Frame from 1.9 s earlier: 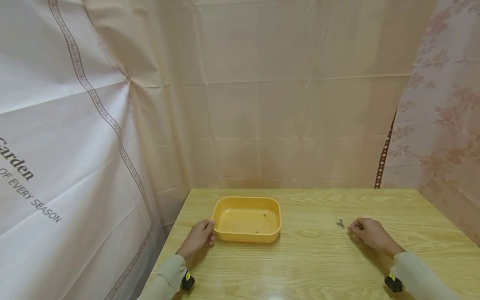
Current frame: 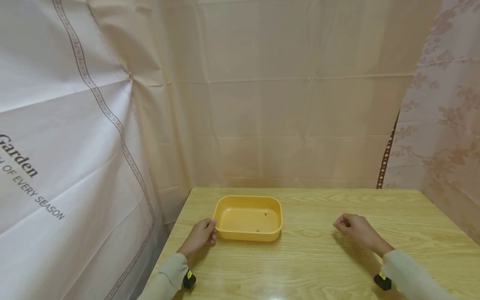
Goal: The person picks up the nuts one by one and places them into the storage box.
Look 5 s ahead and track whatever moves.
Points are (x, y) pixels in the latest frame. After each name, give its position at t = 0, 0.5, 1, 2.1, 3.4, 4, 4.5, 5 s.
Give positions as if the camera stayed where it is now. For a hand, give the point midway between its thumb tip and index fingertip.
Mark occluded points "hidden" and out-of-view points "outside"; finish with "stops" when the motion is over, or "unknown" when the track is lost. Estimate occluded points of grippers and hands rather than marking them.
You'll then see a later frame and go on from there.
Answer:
small metal nut: (334, 224) (330, 224) (325, 223) (312, 221) (290, 223) (284, 222) (280, 223) (278, 225)
right hand: (335, 226) (331, 224) (327, 223) (314, 221) (291, 222) (286, 221) (282, 223) (278, 225)

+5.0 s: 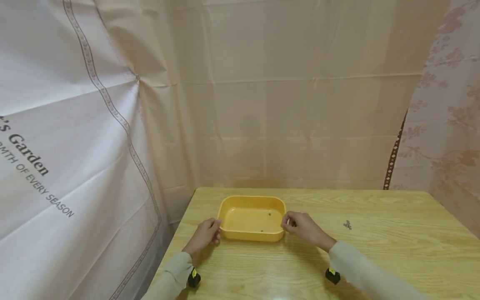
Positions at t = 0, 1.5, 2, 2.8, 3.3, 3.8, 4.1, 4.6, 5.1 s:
small metal nut: (282, 225) (255, 212) stops
right hand: (283, 225) (287, 223) (298, 222) (324, 223) (342, 225) (351, 227) stops

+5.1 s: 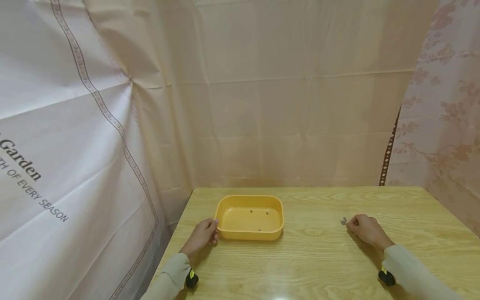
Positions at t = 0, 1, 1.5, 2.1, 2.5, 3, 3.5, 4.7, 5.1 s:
small metal nut: (347, 224) (346, 227) (343, 226) (335, 224) (330, 222) (323, 221) (316, 220) (301, 220) (296, 220)
right hand: (349, 226) (350, 227) (343, 225) (337, 224) (332, 222) (324, 221) (317, 220) (302, 219) (298, 220)

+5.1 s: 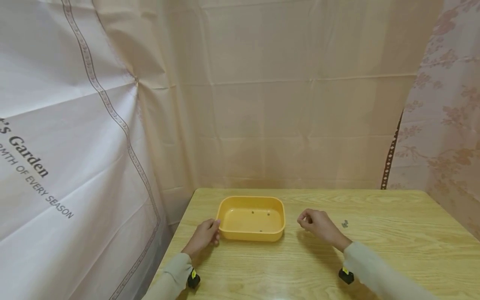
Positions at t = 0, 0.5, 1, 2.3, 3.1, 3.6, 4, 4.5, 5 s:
small metal nut: (298, 221) (292, 222) (286, 223) (254, 227) stops
right hand: (299, 221) (293, 221) (286, 223) (283, 223) (303, 223) (315, 224) (325, 225) (341, 227) (348, 228)

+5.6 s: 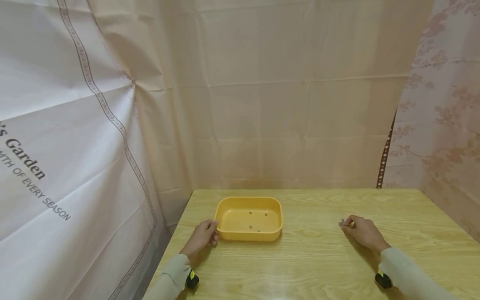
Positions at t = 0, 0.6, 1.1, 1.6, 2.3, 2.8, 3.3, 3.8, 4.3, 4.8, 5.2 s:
small metal nut: hidden hidden (343, 223) (343, 227) (340, 226) (334, 222) (326, 221) (318, 220) (310, 220) (301, 219) (295, 219)
right hand: (344, 228) (341, 226) (343, 227) (348, 230) (344, 227) (335, 223) (327, 222) (319, 221) (311, 220) (302, 219) (297, 219)

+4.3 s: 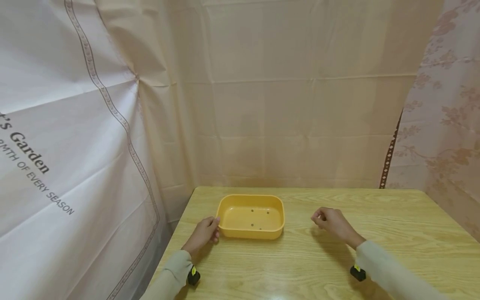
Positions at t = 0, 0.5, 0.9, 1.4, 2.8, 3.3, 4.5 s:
small metal nut: (312, 219) (303, 218) (297, 218) (292, 220) (282, 221) (281, 222) (254, 219)
right hand: (313, 219) (305, 218) (299, 218) (294, 219) (283, 222) (282, 222) (300, 220)

